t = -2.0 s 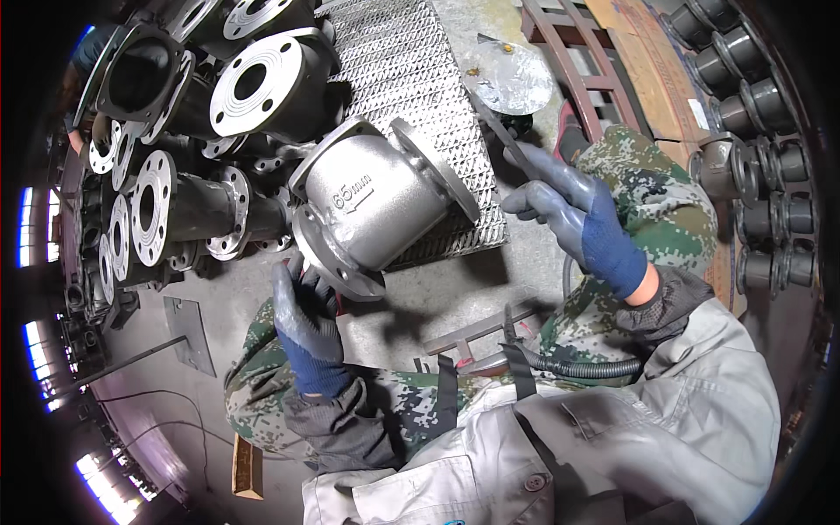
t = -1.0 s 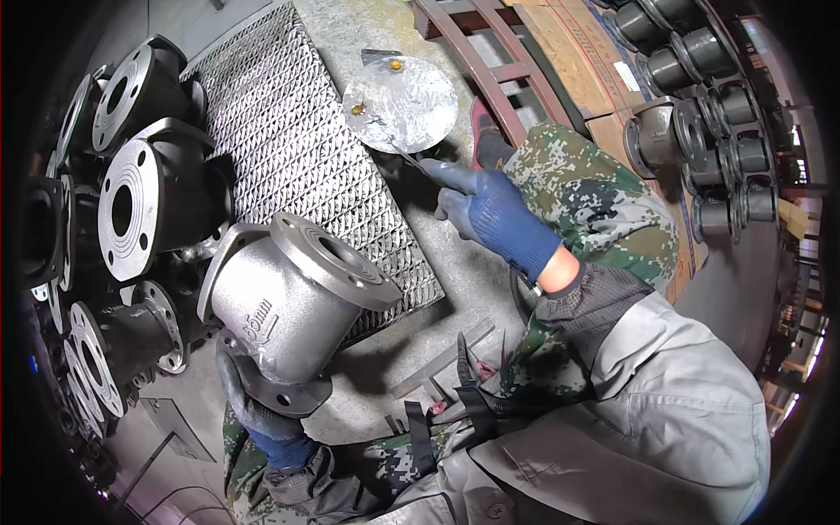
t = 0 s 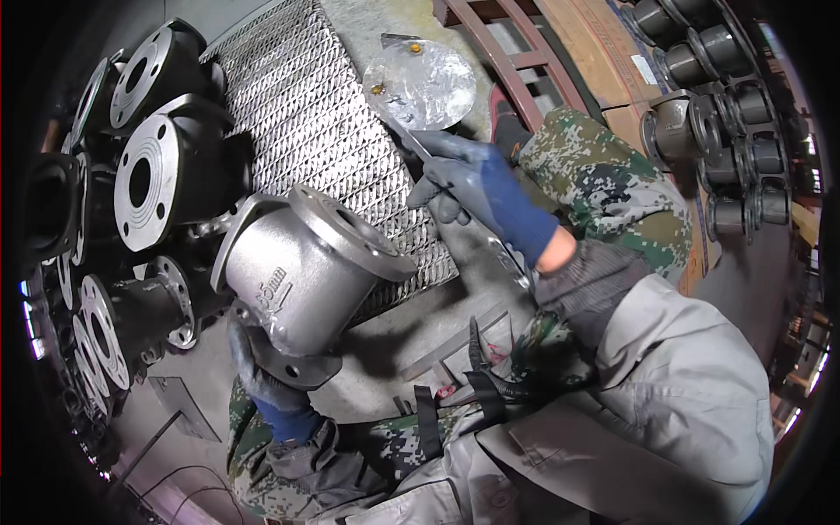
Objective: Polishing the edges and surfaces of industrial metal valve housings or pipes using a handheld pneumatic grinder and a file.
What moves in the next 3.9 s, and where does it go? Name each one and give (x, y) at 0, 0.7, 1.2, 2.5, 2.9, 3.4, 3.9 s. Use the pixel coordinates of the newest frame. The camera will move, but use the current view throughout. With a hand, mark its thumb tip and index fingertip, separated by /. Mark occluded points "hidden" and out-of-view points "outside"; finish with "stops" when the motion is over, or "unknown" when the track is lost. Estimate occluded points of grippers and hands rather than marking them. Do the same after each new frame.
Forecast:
flat metal hand file: (413, 144) (367, 270) (366, 274) (369, 277) (369, 279) (363, 277) (370, 277)
right hand: (433, 169)/(412, 145) (414, 317)/(385, 284) (424, 328)/(386, 289) (416, 324)/(384, 288) (415, 327)/(390, 285) (425, 325)/(379, 284) (421, 335)/(391, 282)

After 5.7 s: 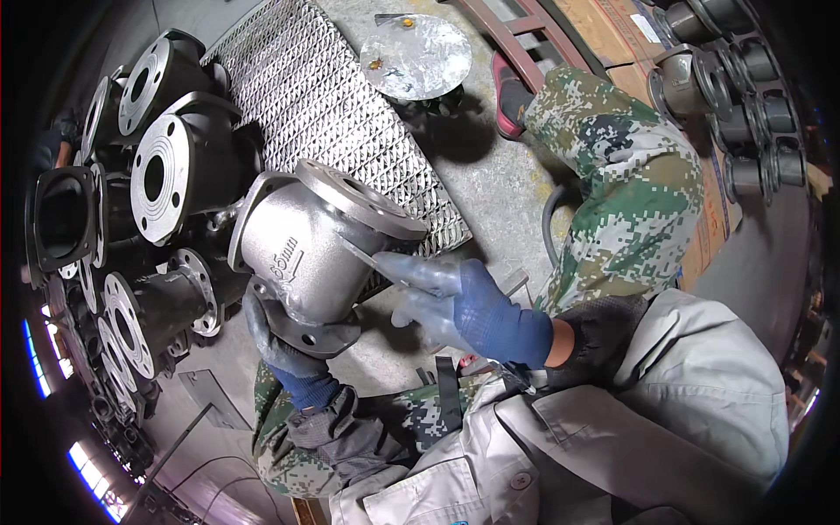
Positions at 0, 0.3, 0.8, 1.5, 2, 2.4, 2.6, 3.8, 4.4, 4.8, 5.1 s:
flat metal hand file: (370, 262) (367, 264) (367, 231) (371, 234) (369, 233) (376, 238) (377, 237) (398, 182) (439, 154) (443, 140) (433, 139)
left hand: (245, 309)/(259, 273) (242, 306)/(266, 268) (244, 305)/(266, 268) (245, 306)/(267, 269) (243, 306)/(267, 268) (243, 307)/(267, 269) (247, 307)/(267, 271) (258, 302)/(235, 293) (389, 256)/(384, 240) (202, 293)/(196, 271) (251, 335)/(273, 299)
right hand: (409, 312)/(388, 262) (411, 305)/(385, 264) (405, 277)/(381, 243) (415, 275)/(387, 246) (417, 276)/(386, 243) (422, 269)/(391, 245) (415, 261)/(387, 247) (440, 229)/(395, 204) (475, 191)/(441, 172) (483, 179)/(448, 164) (443, 158)/(415, 137)

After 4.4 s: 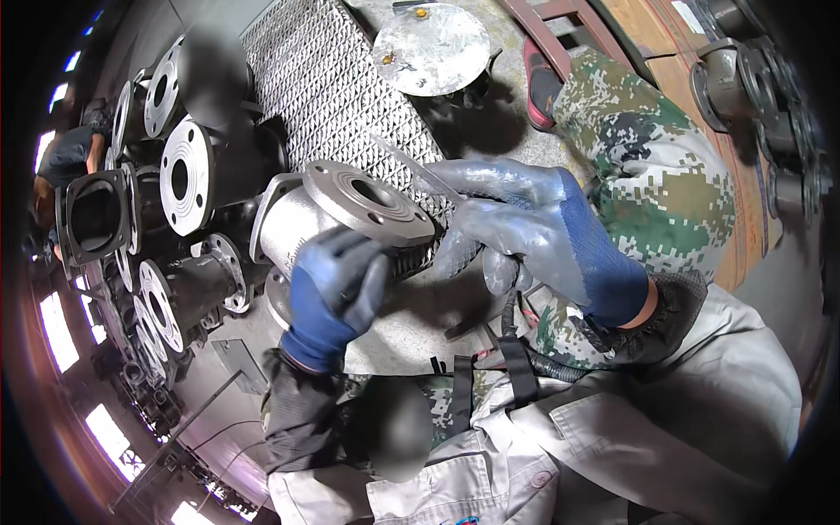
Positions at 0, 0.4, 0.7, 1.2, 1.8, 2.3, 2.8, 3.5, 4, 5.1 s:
silver flanged 65mm valve housing: (325, 227) (325, 227) (325, 227) (341, 261) (331, 259) (333, 262) (332, 263) (336, 260) (336, 261) (332, 268)
flat metal hand file: (423, 173) (430, 155) (429, 148) (428, 185) (387, 236) (391, 224) (386, 230) (389, 233) (390, 238) (396, 237)
left hand: (385, 266)/(383, 249) (218, 292)/(214, 271) (266, 327)/(288, 293) (265, 327)/(276, 282) (272, 320)/(281, 280) (288, 325)/(285, 289) (290, 325)/(286, 290) (288, 323)/(292, 289) (282, 325)/(288, 286) (336, 337)/(282, 297)
right hand: (456, 217)/(430, 189) (469, 202)/(440, 177) (436, 170)/(412, 144) (410, 176)/(398, 155) (439, 287)/(414, 251) (446, 272)/(413, 235) (435, 269)/(402, 238) (442, 275)/(406, 232) (423, 275)/(395, 233) (457, 284)/(411, 251)

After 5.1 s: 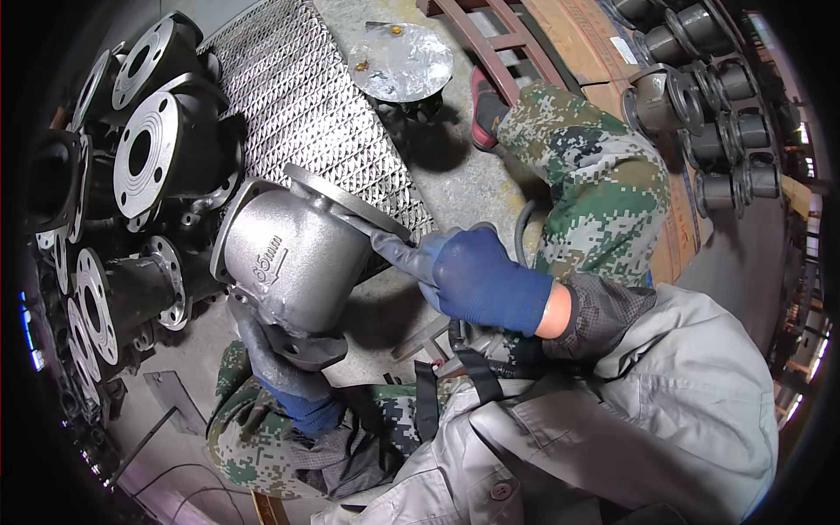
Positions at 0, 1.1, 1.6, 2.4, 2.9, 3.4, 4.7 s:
silver flanged 65mm valve housing: (297, 260) (296, 262) (296, 255) (295, 236) (301, 219) (312, 204) (310, 247)
flat metal hand file: (366, 228) (358, 230) (354, 221) (369, 202) (408, 80) (386, 110) (416, 310)
left hand: (304, 332)/(237, 293) (303, 328)/(240, 298) (256, 320)/(242, 284) (226, 287)/(239, 255) (221, 273)/(229, 238) (232, 262)/(231, 227) (208, 281)/(231, 243)
right hand: (426, 275)/(381, 242) (396, 273)/(369, 239) (396, 267)/(370, 234) (403, 243)/(381, 195) (421, 118)/(410, 84) (396, 120)/(381, 106) (435, 313)/(441, 299)

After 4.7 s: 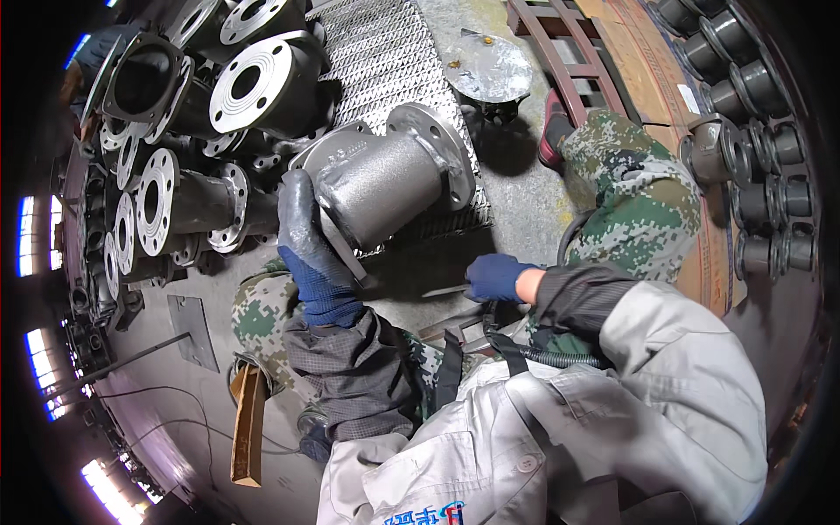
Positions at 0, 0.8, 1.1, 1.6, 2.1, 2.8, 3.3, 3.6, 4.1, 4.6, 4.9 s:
silver flanged 65mm valve housing: (378, 186) (380, 186) (390, 157) (378, 172) (384, 170) (384, 173) (383, 175) (385, 174) (383, 172) (379, 173) (376, 174)
flat metal hand file: (449, 290) (473, 236) (411, 252) (313, 280) (352, 273) (404, 263) (405, 239) (410, 240) (412, 233) (391, 207) (398, 194)
pneumatic pencil grinder with black hose: hidden (488, 279) (356, 221) (335, 254) (350, 260) (397, 277) (392, 273) (398, 275) (396, 269) (374, 248) (380, 237)
left hand: (287, 185)/(313, 168) (262, 214)/(312, 164) (261, 235)/(312, 178) (305, 218)/(278, 176) (312, 229)/(273, 189) (292, 200)/(319, 166) (294, 202)/(309, 166) (302, 204)/(307, 169) (298, 202)/(301, 168) (293, 208)/(290, 176) (314, 228)/(286, 191)
right hand: (465, 296)/(474, 287) (506, 297)/(472, 266) (388, 249)/(356, 226) (355, 274)/(366, 259) (360, 292)/(320, 269) (398, 303)/(394, 307) (395, 294)/(382, 304) (402, 298)/(382, 309) (401, 301)/(381, 309) (385, 277)/(367, 298) (390, 263)/(368, 283)

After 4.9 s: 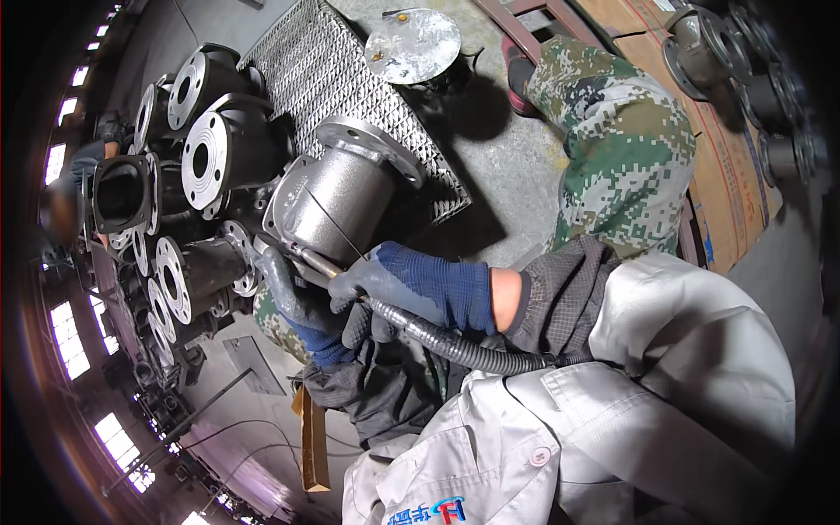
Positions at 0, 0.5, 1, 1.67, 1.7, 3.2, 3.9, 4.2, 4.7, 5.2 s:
silver flanged 65mm valve housing: (335, 201) (334, 203) (334, 193) (317, 204) (318, 206) (316, 210) stops
flat metal hand file: (339, 228) (384, 239) (366, 245) (345, 256) (350, 259) (341, 265) (361, 270) (359, 263) (320, 249) (346, 250)
pneumatic pencil grinder with black hose: (335, 273) (374, 288) (362, 283) (345, 285) (351, 288) (346, 281) (363, 284) (361, 280) (323, 282) (344, 287)
left hand: (294, 271)/(264, 246) (267, 263)/(273, 231) (255, 242)/(267, 213) (235, 261)/(244, 239) (234, 260)/(248, 238) (237, 262)/(249, 241) (239, 259)/(259, 245) (239, 256)/(261, 241) (243, 258)/(263, 235) (248, 258)/(264, 226)
right hand: (343, 298)/(342, 312) (388, 305)/(384, 324) (359, 301)/(367, 315) (354, 306)/(362, 314) (357, 307)/(365, 314) (359, 294)/(367, 298) (368, 298)/(374, 297) (367, 294)/(377, 296) (333, 302)/(349, 314) (356, 307)/(359, 317)

